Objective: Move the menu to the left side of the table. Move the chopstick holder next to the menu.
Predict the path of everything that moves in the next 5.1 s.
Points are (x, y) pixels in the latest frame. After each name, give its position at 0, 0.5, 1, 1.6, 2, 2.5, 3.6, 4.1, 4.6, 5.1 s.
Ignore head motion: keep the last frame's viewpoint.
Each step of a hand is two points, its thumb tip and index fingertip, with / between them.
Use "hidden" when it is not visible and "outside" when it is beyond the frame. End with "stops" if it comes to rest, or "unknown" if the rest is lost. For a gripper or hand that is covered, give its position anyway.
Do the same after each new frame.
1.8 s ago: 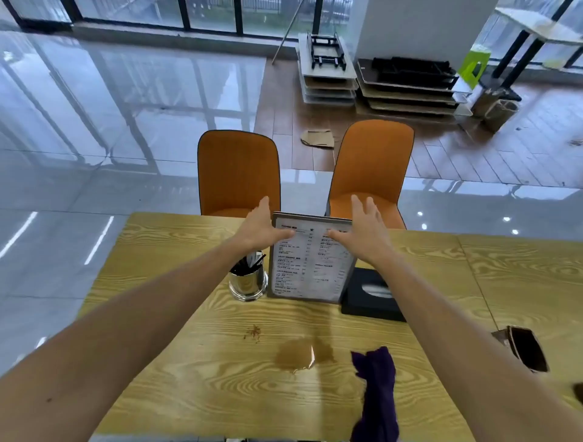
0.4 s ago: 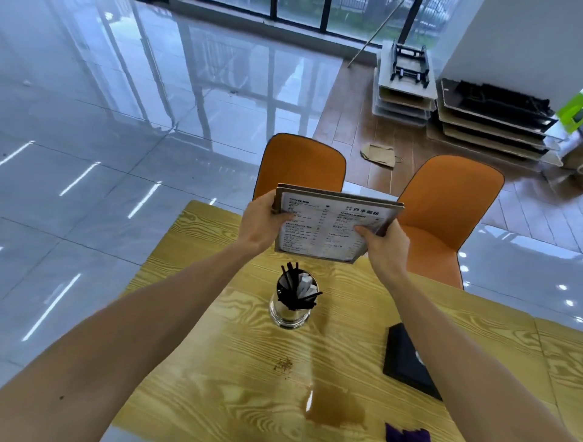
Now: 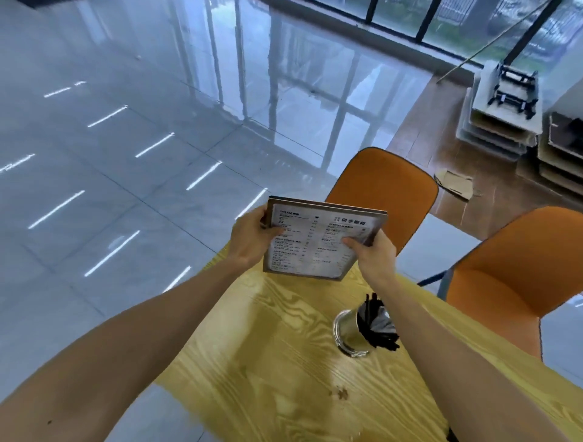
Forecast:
framed menu stand: (316, 241) (254, 230) (247, 221) stops
metal chopstick holder: (363, 330) (363, 330) (363, 330) (363, 330) (363, 330) (363, 330) (255, 298) (197, 298) stops
left hand: (283, 230)/(282, 218) (218, 226)/(216, 217) (210, 217)/(204, 212) (248, 236)/(211, 218) (331, 266)/(312, 245) (371, 345)/(351, 292) (250, 311)/(234, 291) (182, 313)/(165, 296) (230, 339)/(216, 345) (363, 342)/(344, 318)
right hand: (347, 238)/(356, 231) (278, 218)/(283, 208) (267, 205)/(275, 195) (289, 223)/(305, 201) (363, 262)/(376, 237) (408, 352)/(435, 304) (255, 324)/(263, 287) (196, 319)/(199, 284) (238, 315)/(252, 279) (367, 341)/(382, 311)

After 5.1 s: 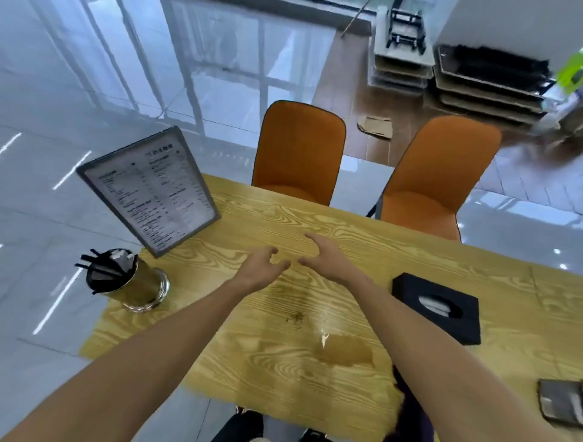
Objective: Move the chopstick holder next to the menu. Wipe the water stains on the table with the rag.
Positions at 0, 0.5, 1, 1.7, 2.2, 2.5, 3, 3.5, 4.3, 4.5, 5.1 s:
purple rag: (407, 415) (407, 415) (431, 425) (426, 429) (378, 415) (365, 404) (354, 369) (360, 347) (361, 284) (361, 281) (357, 322)
left hand: (292, 259)/(276, 249) (394, 324)/(377, 293) (429, 430)/(419, 410) (387, 416)/(382, 425) (344, 389)/(329, 392) (332, 363)/(317, 369) (334, 391)/(333, 359) (345, 376)/(341, 336) (352, 310)/(351, 280) (351, 306)/(350, 277) (345, 350)/(347, 319)
right hand: (296, 258)/(305, 232) (396, 313)/(403, 291) (433, 420)/(422, 383) (460, 415)/(453, 408) (426, 409)/(419, 412) (417, 391)/(410, 390) (355, 387)/(366, 360) (359, 365)/(368, 342) (357, 300)/(359, 280) (356, 298)/(358, 276) (352, 341)/(353, 318)

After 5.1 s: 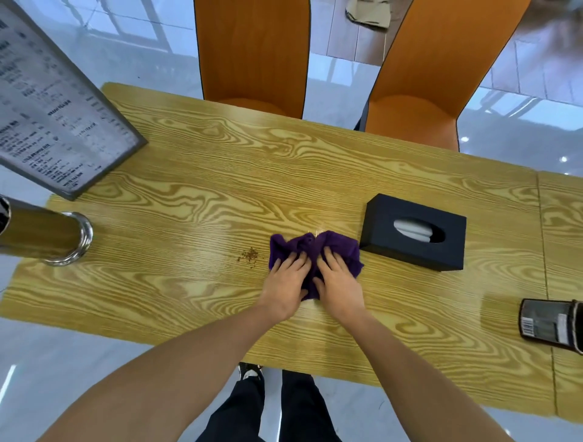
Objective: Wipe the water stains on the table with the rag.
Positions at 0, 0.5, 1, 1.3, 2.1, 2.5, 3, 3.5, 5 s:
purple rag: (315, 257) (315, 293) (316, 230) (315, 209) (298, 187) (271, 176) (268, 180) (262, 190) (267, 337)
left hand: (306, 287)/(309, 253) (305, 325)/(310, 287) (314, 258)/(311, 222) (313, 238)/(309, 203) (270, 168)/(272, 171) (245, 155)/(242, 156) (251, 191)/(252, 169) (239, 197)/(243, 187) (257, 354)/(257, 353)
right hand: (315, 277)/(317, 251) (316, 316)/(320, 291) (320, 246)/(320, 223) (318, 223)/(319, 200) (311, 160)/(311, 167) (287, 145)/(293, 153) (284, 191)/(281, 169) (279, 203)/(278, 181) (295, 351)/(274, 321)

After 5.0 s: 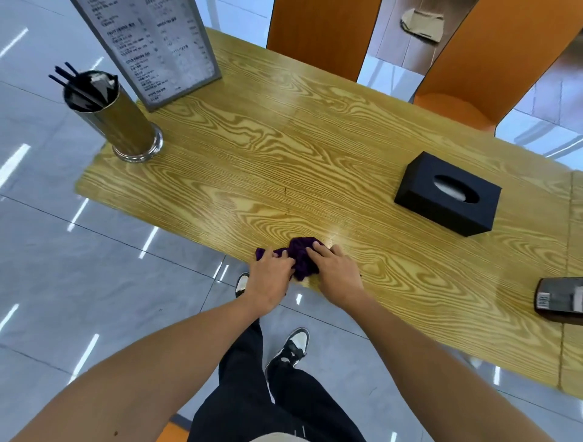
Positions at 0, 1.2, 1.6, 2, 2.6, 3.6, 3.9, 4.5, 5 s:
purple rag: (301, 256) (282, 181) (282, 193) (287, 227) (309, 289) (309, 253) (307, 258) (362, 255) (382, 272)
left hand: (291, 266)/(289, 268) (262, 168)/(261, 168) (269, 183)/(274, 180) (277, 218)/(279, 215) (298, 288)/(301, 288) (294, 258)/(306, 249) (293, 239)/(301, 252) (367, 236)/(371, 246) (378, 233)/(369, 227)
right hand: (323, 273)/(309, 245) (301, 167)/(299, 160) (292, 190)/(292, 169) (295, 222)/(293, 205) (319, 295)/(317, 273) (307, 259)/(318, 236) (303, 252)/(317, 236) (358, 247)/(372, 239) (393, 242)/(400, 229)

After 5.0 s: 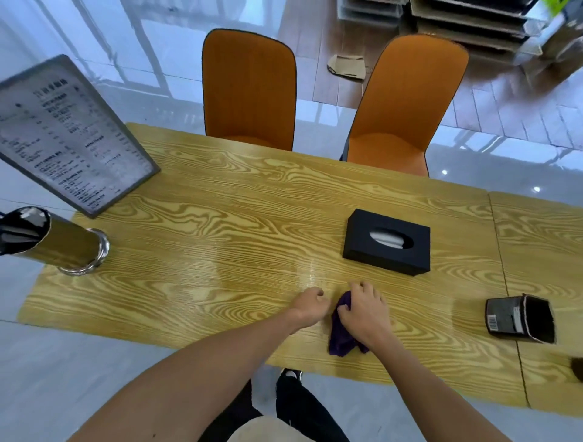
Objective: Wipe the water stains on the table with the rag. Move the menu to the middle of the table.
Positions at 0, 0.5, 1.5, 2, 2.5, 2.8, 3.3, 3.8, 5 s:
framed menu stand: (73, 141) (73, 141) (73, 141) (82, 142) (95, 148) (121, 150) (178, 152) (244, 173) (313, 191)
purple rag: (345, 328) (352, 315) stops
left hand: (328, 300)/(322, 291) (248, 237)/(229, 219) (67, 132)/outside (65, 139)/(7, 167) (74, 150)/(36, 165) (103, 152)/(64, 162) (159, 152)/(121, 156) (228, 173)/(192, 168) (300, 192)/(267, 183)
right hand: (344, 306)/(350, 288) (264, 242)/(264, 212) (97, 138)/(113, 95) (94, 128)/(111, 104) (107, 127)/(114, 117) (137, 132)/(142, 123) (197, 139)/(208, 134) (268, 169)/(277, 161) (339, 194)/(347, 187)

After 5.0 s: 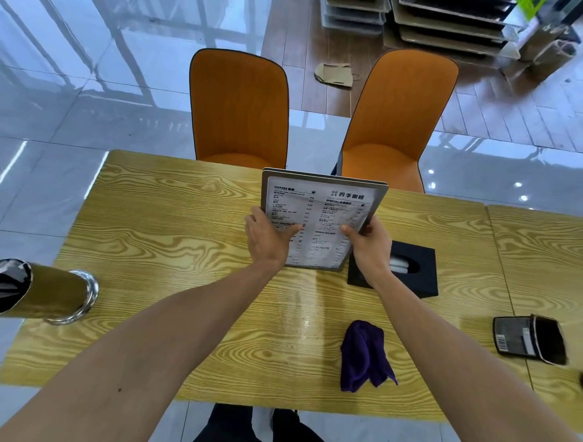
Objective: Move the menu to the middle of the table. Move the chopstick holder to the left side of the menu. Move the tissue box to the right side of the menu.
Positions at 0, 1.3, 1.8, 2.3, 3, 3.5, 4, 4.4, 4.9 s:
metal chopstick holder: (41, 292) (41, 292) (67, 275) (161, 227) (230, 241) stops
black tissue box: (399, 268) (399, 268) (399, 268) (399, 268) (399, 268) (399, 268) (397, 267) (405, 267) (376, 261)
left hand: (302, 225)/(267, 217) outside (7, 289)/(7, 277) (125, 228)/(125, 214) (207, 238)/(207, 228) (240, 282)/(238, 289) (371, 278)/(355, 267) (377, 276)/(353, 258) (357, 286)/(344, 272)
right hand: (343, 226)/(352, 218) (9, 303)/(27, 236) (23, 295)/(27, 255) (134, 239)/(147, 203) (214, 249)/(241, 225) (319, 266)/(319, 273) (395, 269)/(408, 287) (404, 264)/(413, 272) (383, 256)/(394, 254)

